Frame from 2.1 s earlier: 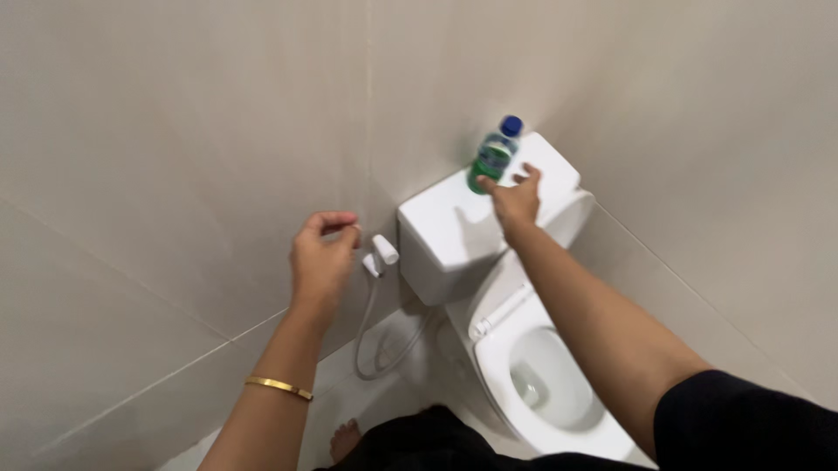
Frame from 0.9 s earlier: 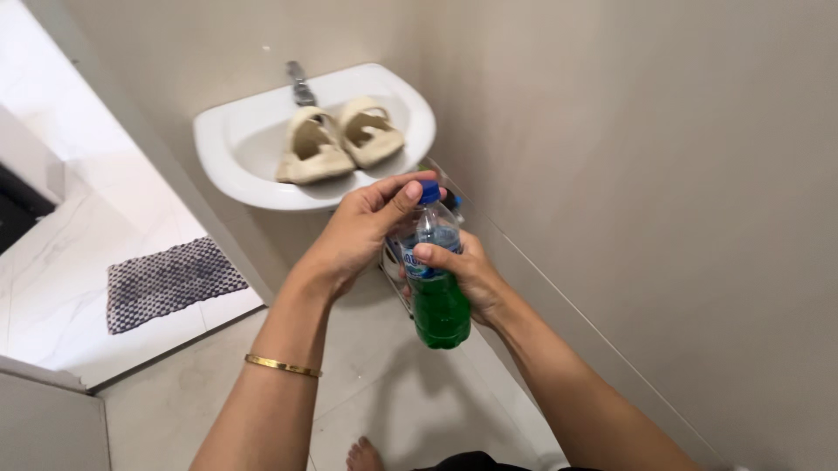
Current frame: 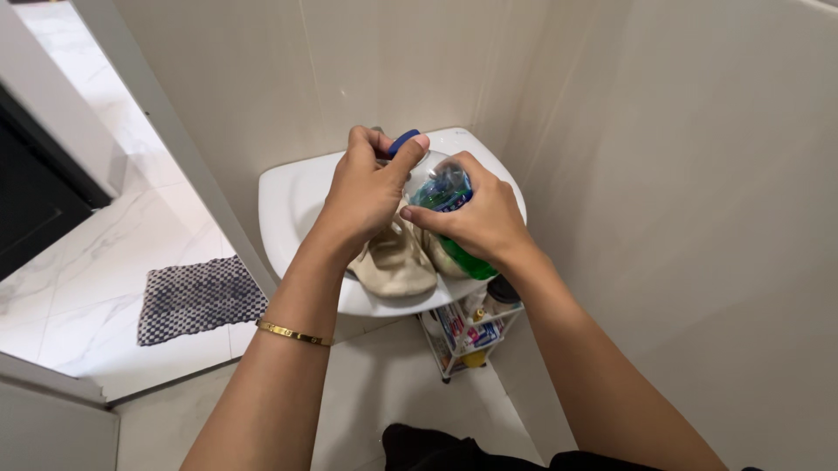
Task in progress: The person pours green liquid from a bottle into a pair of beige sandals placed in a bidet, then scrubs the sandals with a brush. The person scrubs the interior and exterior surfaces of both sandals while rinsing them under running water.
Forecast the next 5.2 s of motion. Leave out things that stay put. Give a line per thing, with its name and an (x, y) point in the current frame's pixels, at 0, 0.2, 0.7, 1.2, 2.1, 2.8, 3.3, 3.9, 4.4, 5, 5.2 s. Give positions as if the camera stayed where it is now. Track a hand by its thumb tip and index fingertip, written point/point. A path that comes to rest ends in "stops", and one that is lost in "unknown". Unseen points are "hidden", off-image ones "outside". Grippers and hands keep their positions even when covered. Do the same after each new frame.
plastic bottle of green liquid: (452, 212) (454, 187) (463, 196) (482, 217) (492, 216) (461, 206) (429, 155) (421, 151) (419, 150) (474, 156) (525, 177)
blue bottle cap: (405, 141) (401, 127) (359, 144) (323, 159) hidden hidden hidden hidden hidden hidden (345, 165)
beige clog sandal: (390, 259) (390, 259) (390, 259) (390, 259) (395, 245) (348, 207) (343, 200) (351, 210) stops
left hand: (422, 139)/(393, 149) (413, 129)/(386, 140) (406, 124)/(401, 144) (336, 127)/(342, 156) (389, 219)/(355, 230) (341, 201)/(325, 186) (321, 178)/(304, 211) (291, 171)/(303, 212) (291, 172)/(304, 211) (317, 153)/(323, 156) (348, 147)/(336, 147)
right hand: (407, 215)/(444, 181) (414, 203)/(443, 155) (434, 220)/(454, 173) (455, 247)/(478, 200) (464, 251)/(481, 199) (435, 238)/(453, 191) (410, 188)/(422, 134) (410, 185)/(417, 131) (409, 184)/(415, 132) (436, 167)/(465, 131) (489, 193)/(521, 153)

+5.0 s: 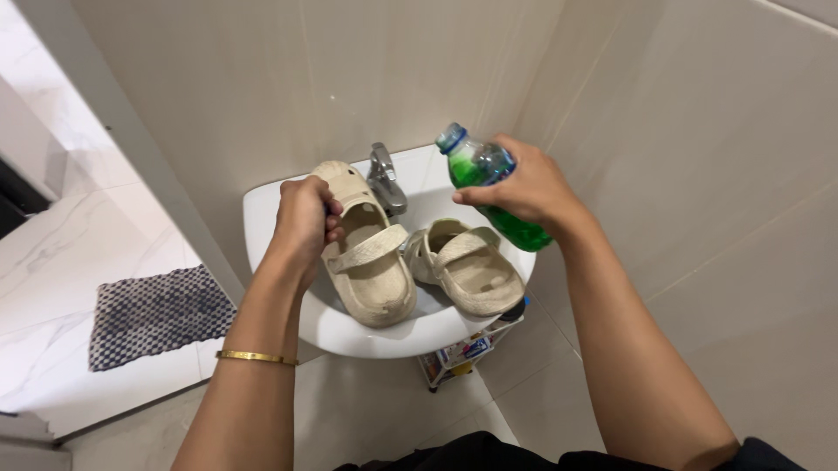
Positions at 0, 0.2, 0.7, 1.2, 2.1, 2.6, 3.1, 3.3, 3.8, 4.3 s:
plastic bottle of green liquid: (494, 187) (546, 208) (589, 249) (588, 252) (589, 247) (538, 219) (518, 215) (506, 220) (468, 216) (450, 228)
blue bottle cap: hidden (362, 201) (404, 193) (416, 196) (425, 174) (489, 144) (493, 122) (486, 141) (437, 136) (432, 161)
left hand: (326, 184)/(330, 186) (361, 178)/(346, 176) (411, 160)/(403, 170) (426, 163)/(416, 175) (441, 163)/(432, 171) (500, 139)/(490, 137) (495, 121)/(496, 112) (488, 136)/(492, 121) (454, 146)/(432, 151) (403, 166)/(409, 150)
right hand: (459, 201)/(482, 159) (513, 226)/(539, 182) (563, 278)/(587, 241) (567, 282)/(587, 243) (550, 254)/(576, 216) (503, 213)/(521, 187) (478, 206)/(499, 185) (465, 216)/(487, 197) (429, 211)/(456, 195) (407, 216)/(418, 192)

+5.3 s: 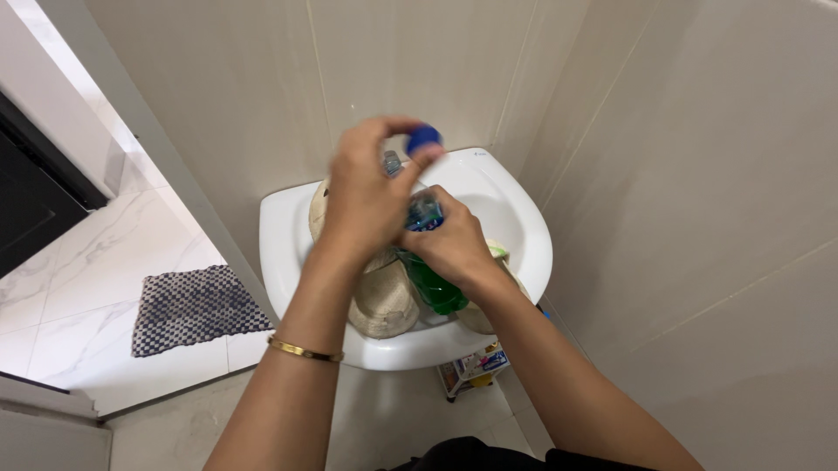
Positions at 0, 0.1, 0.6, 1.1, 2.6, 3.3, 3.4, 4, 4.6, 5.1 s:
plastic bottle of green liquid: (427, 239) (424, 238) (438, 254) (603, 369) outside outside (512, 454) (464, 344) (465, 318) (467, 335)
blue bottle cap: (423, 140) (385, 124) (420, 170) (626, 285) outside outside (526, 453) (463, 343) (469, 307) (471, 320)
left hand: (440, 156)/(417, 131) (399, 131)/(383, 118) (407, 163)/(429, 152) (626, 290)/(628, 279) outside (498, 445)/(483, 418) (467, 423)/(460, 405) (435, 332)/(437, 331) (431, 324)/(435, 327) (447, 346)/(451, 348)
right hand: (393, 238)/(410, 214) (386, 231)/(414, 215) (392, 243)/(424, 226) (567, 347)/(597, 327) outside outside/(527, 456) outside/(518, 441) (458, 356)/(471, 332) (456, 323)/(480, 311) (484, 379)/(483, 382)

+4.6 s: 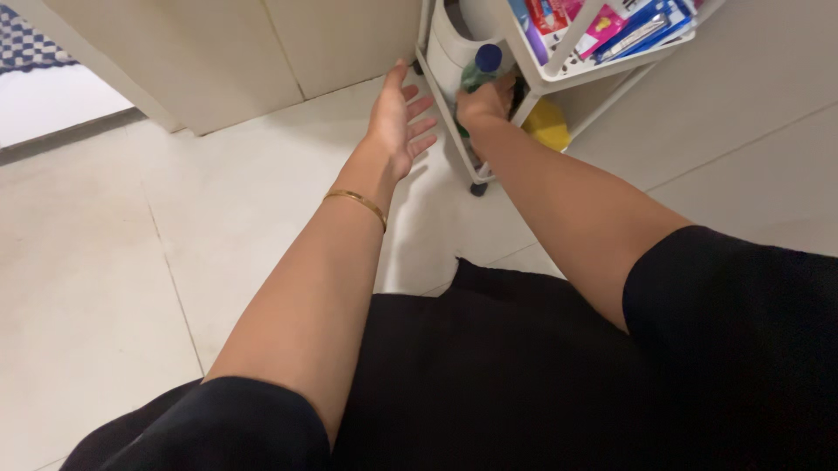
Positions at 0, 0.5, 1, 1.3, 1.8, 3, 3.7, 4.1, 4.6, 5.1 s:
plastic bottle of green liquid: (477, 86) (479, 117) (479, 117) (479, 117) (479, 117) hidden hidden hidden hidden hidden
blue bottle cap: (488, 58) (492, 79) (492, 79) (492, 79) (492, 79) hidden hidden hidden hidden hidden
orange scrub brush: hidden (479, 162) (524, 179) (513, 186) (481, 191) hidden hidden hidden hidden hidden
purple-handled tool: hidden (501, 168) (552, 165) (536, 179) (524, 180) hidden hidden hidden hidden hidden
left hand: (401, 64)/(413, 87) (435, 128)/(444, 140) (510, 193)/(509, 167) (491, 205)/(483, 184) (471, 202)/(455, 170) unknown
right hand: (458, 93)/(509, 71) (509, 198)/(503, 204) (549, 197)/(567, 172) (533, 211)/(549, 184) (521, 203)/(539, 182) unknown

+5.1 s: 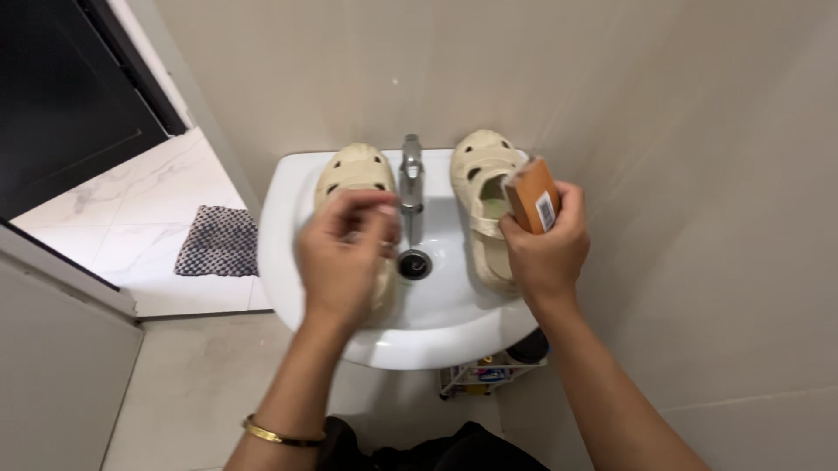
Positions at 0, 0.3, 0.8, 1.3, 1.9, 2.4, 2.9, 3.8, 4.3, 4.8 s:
beige clog sandal: (356, 229) (356, 229) (343, 224) (303, 257) (303, 272) (308, 266) (314, 263) (305, 264) (326, 269) (325, 248)
orange scrub brush: (532, 198) (410, 211) (406, 253) (443, 170) (421, 135) (435, 189) (442, 270) (436, 261) (432, 262) (443, 285)
chrome faucet handle: (411, 153) (411, 153) (411, 153) (411, 153) (389, 144) (351, 142) stops
left hand: (382, 219)/(386, 211) (308, 215)/(282, 220) (345, 258)/(350, 252) (275, 263)/(293, 275) (278, 258)/(287, 268) (281, 250)/(298, 265) (286, 241)/(294, 256) (277, 247)/(285, 260) (284, 251)/(286, 262) (285, 207)/(294, 225)
right hand: (506, 216)/(542, 193) (378, 226)/(409, 223) (381, 283)/(409, 260) (409, 180)/(448, 179) (405, 165)/(438, 136) (402, 198)/(445, 197) (421, 250)/(424, 260) (423, 247)/(425, 256) (418, 239)/(418, 259) (416, 262)/(429, 282)

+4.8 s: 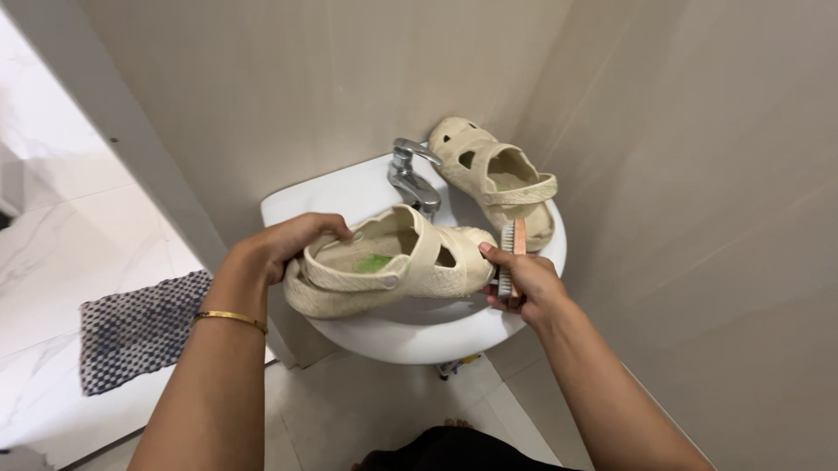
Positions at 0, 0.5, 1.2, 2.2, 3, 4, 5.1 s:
beige clog sandal: (389, 263) (434, 256) (450, 262) (424, 258) (359, 257) (361, 259) (358, 251)
orange scrub brush: (512, 258) (553, 269) (560, 275) (539, 267) (468, 265) stops
left hand: (347, 233)/(343, 252) (385, 231)/(365, 232) (409, 291)/(406, 260) (350, 253)/(354, 260) (305, 264)/(260, 267) (299, 268)/(301, 271) (302, 250)/(299, 261)
right hand: (481, 246)/(487, 262) (521, 254)/(539, 267) (524, 259)/(562, 274) (512, 256)/(519, 261) (489, 204)/(467, 208) (438, 185)/(412, 194) (440, 186)/(414, 196)

